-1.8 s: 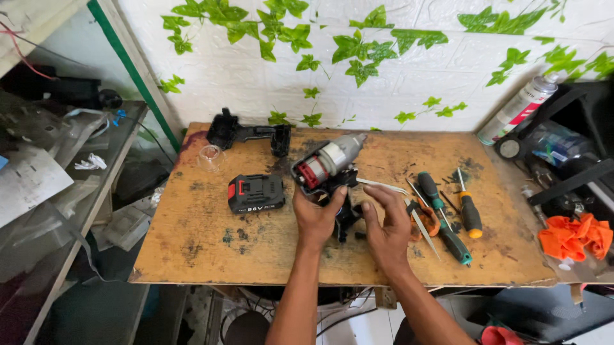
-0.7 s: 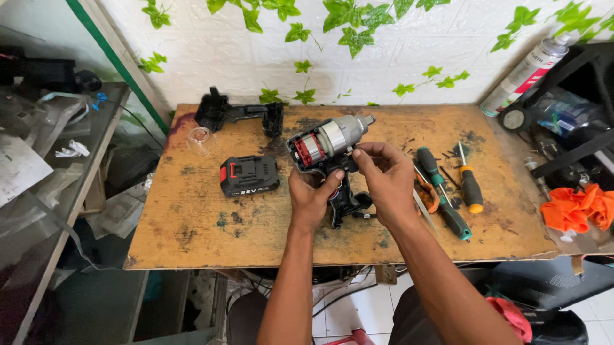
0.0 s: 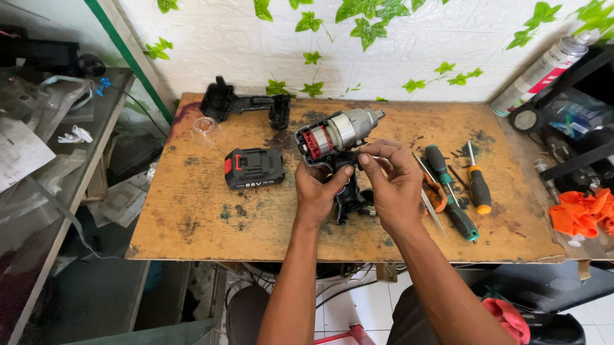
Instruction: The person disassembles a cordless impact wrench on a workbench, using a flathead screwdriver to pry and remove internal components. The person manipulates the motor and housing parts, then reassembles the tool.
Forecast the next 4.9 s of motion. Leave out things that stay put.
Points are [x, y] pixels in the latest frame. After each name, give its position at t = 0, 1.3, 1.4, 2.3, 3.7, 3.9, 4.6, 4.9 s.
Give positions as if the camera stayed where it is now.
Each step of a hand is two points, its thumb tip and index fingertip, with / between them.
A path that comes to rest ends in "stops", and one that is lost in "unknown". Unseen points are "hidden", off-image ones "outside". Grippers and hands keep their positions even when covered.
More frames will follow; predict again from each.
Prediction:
right hand: [362, 154]/[363, 150] [365, 146]/[365, 149] [364, 146]/[365, 150] [363, 144]/[365, 149] [359, 160]/[355, 156] [359, 157]/[355, 151] [355, 157]/[353, 162] [350, 156]/[350, 165]

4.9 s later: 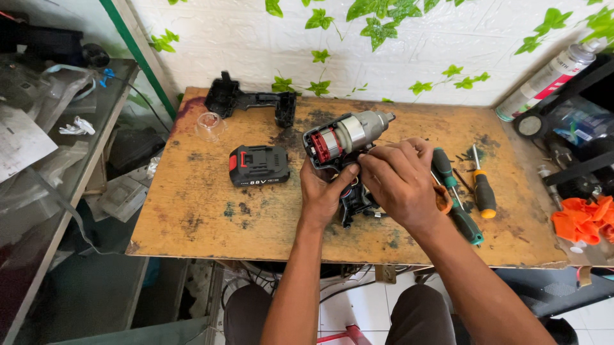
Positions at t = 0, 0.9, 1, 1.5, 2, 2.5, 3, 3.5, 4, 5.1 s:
right hand: [361, 156]/[361, 164] [361, 158]/[361, 162] [362, 158]/[359, 161] [363, 158]/[355, 159] [376, 165]/[375, 160] [367, 160]/[365, 164] [364, 161]/[362, 162] [375, 153]/[383, 143] [371, 155]/[376, 153] [379, 149]/[394, 143]

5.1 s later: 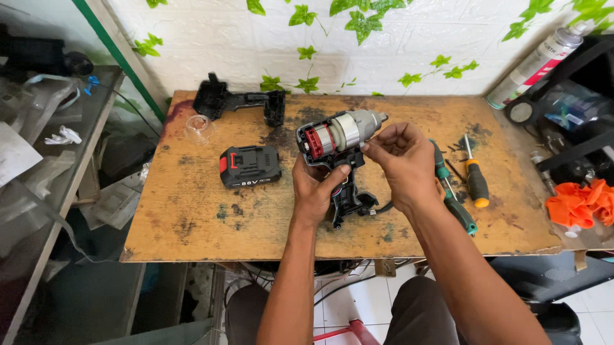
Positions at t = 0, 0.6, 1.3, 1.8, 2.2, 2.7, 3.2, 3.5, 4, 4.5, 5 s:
opened cordless impact wrench with exposed motor: [339, 149] [337, 150] [338, 151] [328, 149] [310, 145] [314, 145] [321, 147] [325, 148] [328, 147] stops
curved-tip metal tweezers: [396, 154] [396, 154] [396, 154] [396, 154] [396, 154] [396, 154] [396, 154] [376, 153] [456, 148] [386, 181] [377, 176]
left hand: [348, 168]/[328, 143] [346, 168]/[326, 144] [347, 168]/[328, 144] [338, 158]/[320, 139] [326, 152]/[306, 136] [329, 157]/[305, 136] [335, 155]/[314, 135] [338, 157]/[319, 141] [337, 162]/[319, 140] [343, 164]/[323, 142] [343, 165]/[322, 143]
right hand: [367, 143]/[382, 137] [365, 147]/[368, 139] [364, 145]/[369, 141] [371, 157]/[370, 154] [465, 183]/[468, 183] [430, 213]/[439, 209] [417, 186]/[424, 182] [379, 174]/[383, 155] [430, 149]/[437, 144] [376, 173]/[367, 176] [368, 163]/[362, 169]

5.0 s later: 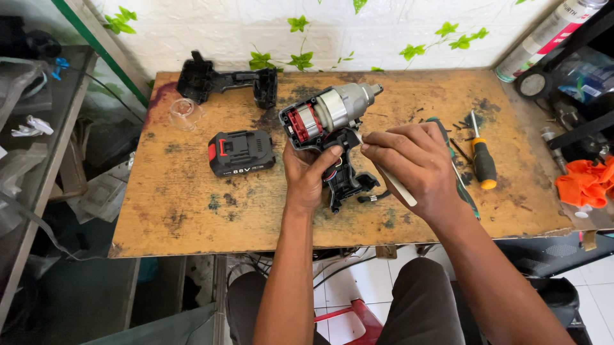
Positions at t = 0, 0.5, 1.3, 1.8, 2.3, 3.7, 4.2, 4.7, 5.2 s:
opened cordless impact wrench with exposed motor: [331, 131] [329, 131] [333, 131] [332, 131] [331, 135] [344, 141] stops
curved-tip metal tweezers: [387, 172] [397, 164] [399, 176] [390, 181] [392, 187] [411, 187] [415, 181] [423, 167] [414, 174]
left hand: [344, 150]/[320, 126] [343, 152]/[319, 127] [345, 151]/[322, 128] [345, 150]/[322, 127] [336, 144]/[319, 129] [342, 151]/[333, 140] [345, 148]/[337, 141] stops
right hand: [371, 149]/[364, 155] [368, 142]/[365, 152] [377, 150]/[371, 161] [367, 153]/[362, 158] [365, 156]/[363, 163] [390, 175]/[379, 173] [388, 162]/[379, 167] [393, 159]/[384, 162] [387, 163]/[378, 163]

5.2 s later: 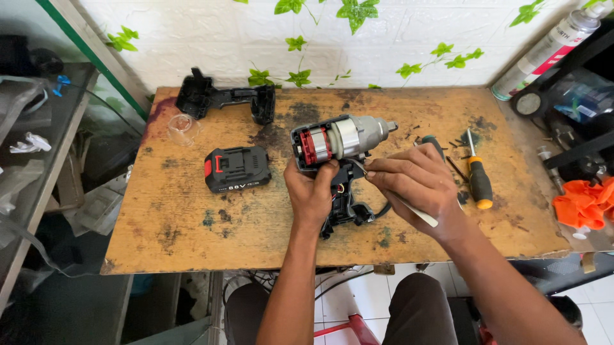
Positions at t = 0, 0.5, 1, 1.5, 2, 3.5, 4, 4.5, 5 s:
curved-tip metal tweezers: [396, 196] [402, 187] [396, 180] [399, 174] [407, 170] [454, 201] [398, 166] stops
right hand: [374, 182]/[365, 182] [373, 173]/[370, 179] [366, 169]/[372, 166] [367, 164]/[370, 158] [370, 163]/[374, 159] [386, 178]/[394, 180] [369, 162]/[372, 154] [356, 160]/[357, 155] [358, 156]/[359, 152]

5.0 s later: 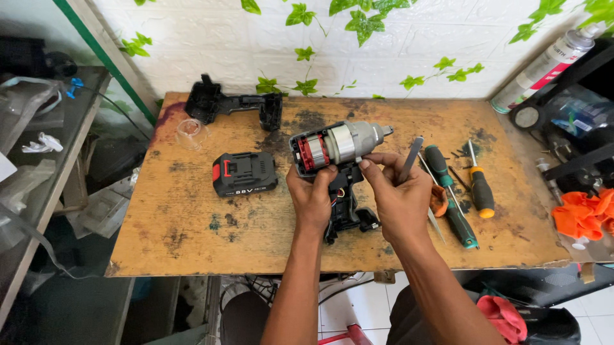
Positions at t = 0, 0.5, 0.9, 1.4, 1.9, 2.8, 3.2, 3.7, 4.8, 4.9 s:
opened cordless impact wrench with exposed motor: [337, 162] [338, 163] [337, 162] [338, 163] [337, 163] [337, 165] [332, 162] [324, 158] [338, 184] [339, 183]
curved-tip metal tweezers: [404, 172] [414, 169] [423, 175] [416, 172] [405, 170] [404, 164] [402, 167] [422, 192] [406, 206] [405, 207]
left hand: [334, 170]/[327, 161] [337, 172]/[329, 164] [337, 172]/[327, 162] [337, 172]/[329, 163] [337, 172]/[327, 162] [335, 173]/[324, 164] [330, 169]/[321, 160] [324, 156]/[317, 155] [346, 178]/[338, 172] [347, 179]/[339, 171]
right hand: [365, 163]/[366, 159] [364, 162]/[371, 158] [377, 165]/[380, 159] [369, 164]/[377, 157] [374, 160]/[371, 159] [365, 162]/[368, 157] [367, 160]/[366, 152] [393, 181]/[388, 177] [383, 196]/[379, 190] [382, 198]/[380, 191]

